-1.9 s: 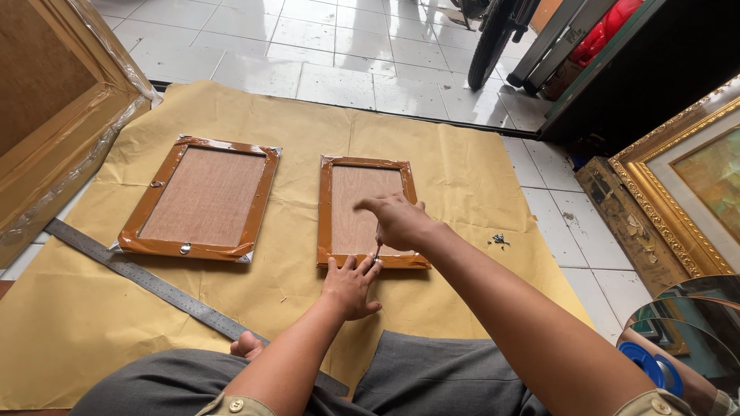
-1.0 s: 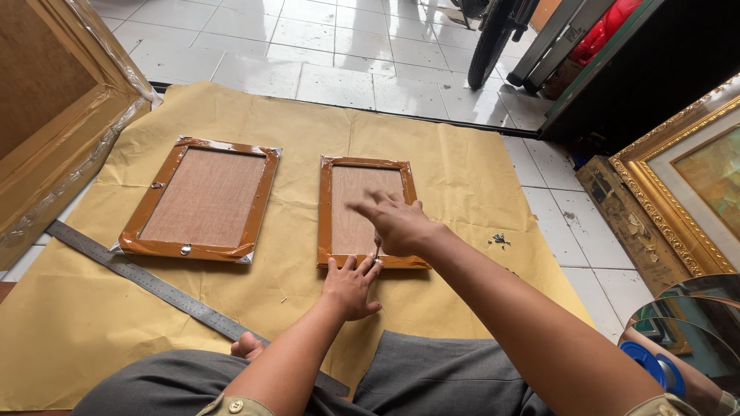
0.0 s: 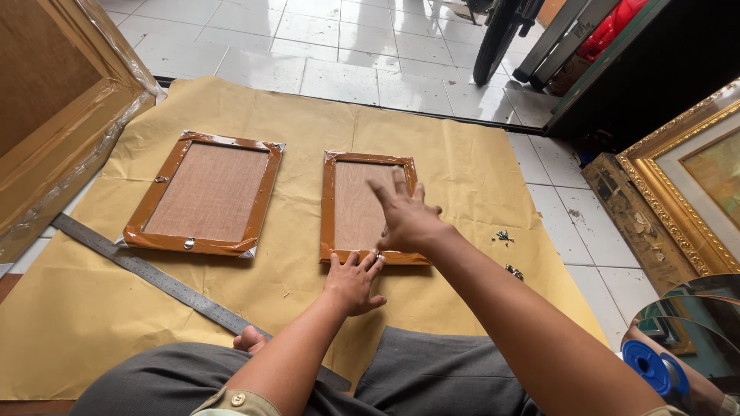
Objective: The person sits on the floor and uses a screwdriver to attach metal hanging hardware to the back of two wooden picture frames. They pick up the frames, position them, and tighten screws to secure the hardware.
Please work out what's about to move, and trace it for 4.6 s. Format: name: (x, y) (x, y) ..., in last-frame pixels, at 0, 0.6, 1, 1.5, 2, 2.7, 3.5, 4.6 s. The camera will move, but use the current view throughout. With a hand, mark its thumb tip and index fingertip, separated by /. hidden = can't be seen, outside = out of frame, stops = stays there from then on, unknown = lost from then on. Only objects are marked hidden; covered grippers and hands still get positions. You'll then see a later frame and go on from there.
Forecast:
screwdriver with clear and red handle: (384, 237) (385, 240) (418, 243) (404, 291) (414, 289) stops
left hand: (385, 299)/(382, 261) (382, 302)/(380, 263) (380, 305)/(379, 261) (382, 305)/(380, 261) (381, 304)/(379, 263) (379, 298)/(377, 248) (379, 292)/(365, 254) (384, 296)/(371, 253)
right hand: (379, 248)/(368, 184) (384, 239)/(378, 240) (437, 245)/(434, 237) (400, 289)/(401, 278) (379, 247)/(383, 253) (445, 218)/(447, 218) (513, 241)/(514, 243) (523, 254)/(520, 259)

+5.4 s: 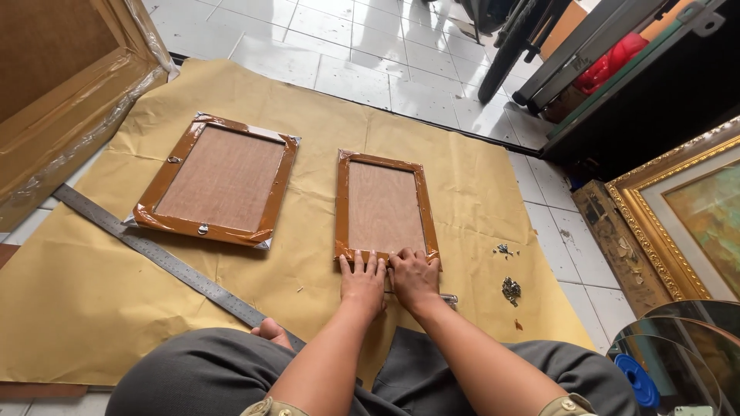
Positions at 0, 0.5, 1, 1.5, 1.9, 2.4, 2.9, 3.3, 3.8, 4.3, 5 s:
wooden picture frame with brown taped back: (384, 209) (384, 209) (384, 209) (384, 209) (381, 211) (390, 207) (415, 213) (524, 258) outside outside outside
small metal hanger: (417, 256) (434, 254) (508, 278) hidden hidden hidden hidden hidden hidden hidden hidden
left hand: (384, 306)/(381, 262) (388, 303)/(382, 261) (397, 295)/(389, 257) (399, 287)/(386, 250) (351, 242)/(325, 244) (393, 221)/(390, 240) (403, 219)/(401, 238) (484, 258)/(473, 274) outside outside outside
right hand: (391, 270)/(390, 259) (437, 256)/(438, 261) (514, 276)/(515, 282) (503, 233)/(495, 219) (446, 251)/(435, 256) (443, 245)/(445, 255) (500, 240)/(489, 239) (657, 314)/(636, 327) outside outside outside

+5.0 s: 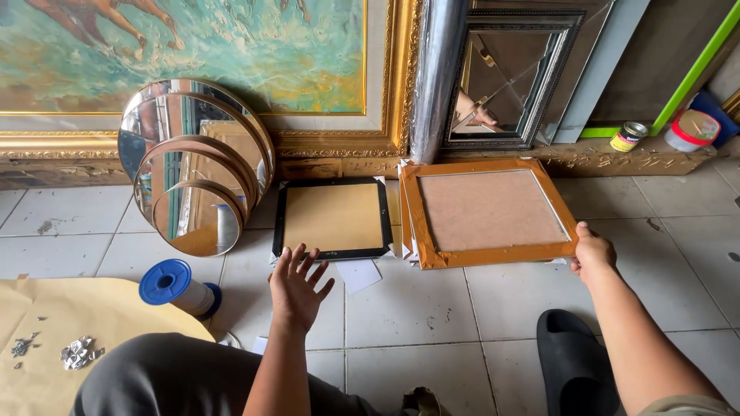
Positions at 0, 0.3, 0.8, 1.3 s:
wooden picture frame with brown taped back: (490, 211) (489, 212) (450, 234) (450, 234)
left hand: (289, 250)/(304, 248) (290, 251)/(306, 250) (275, 259)/(283, 251) outside
right hand: (583, 220)/(575, 234) (583, 228)/(577, 235) (598, 203)/(604, 227) (55, 335)/(80, 297)

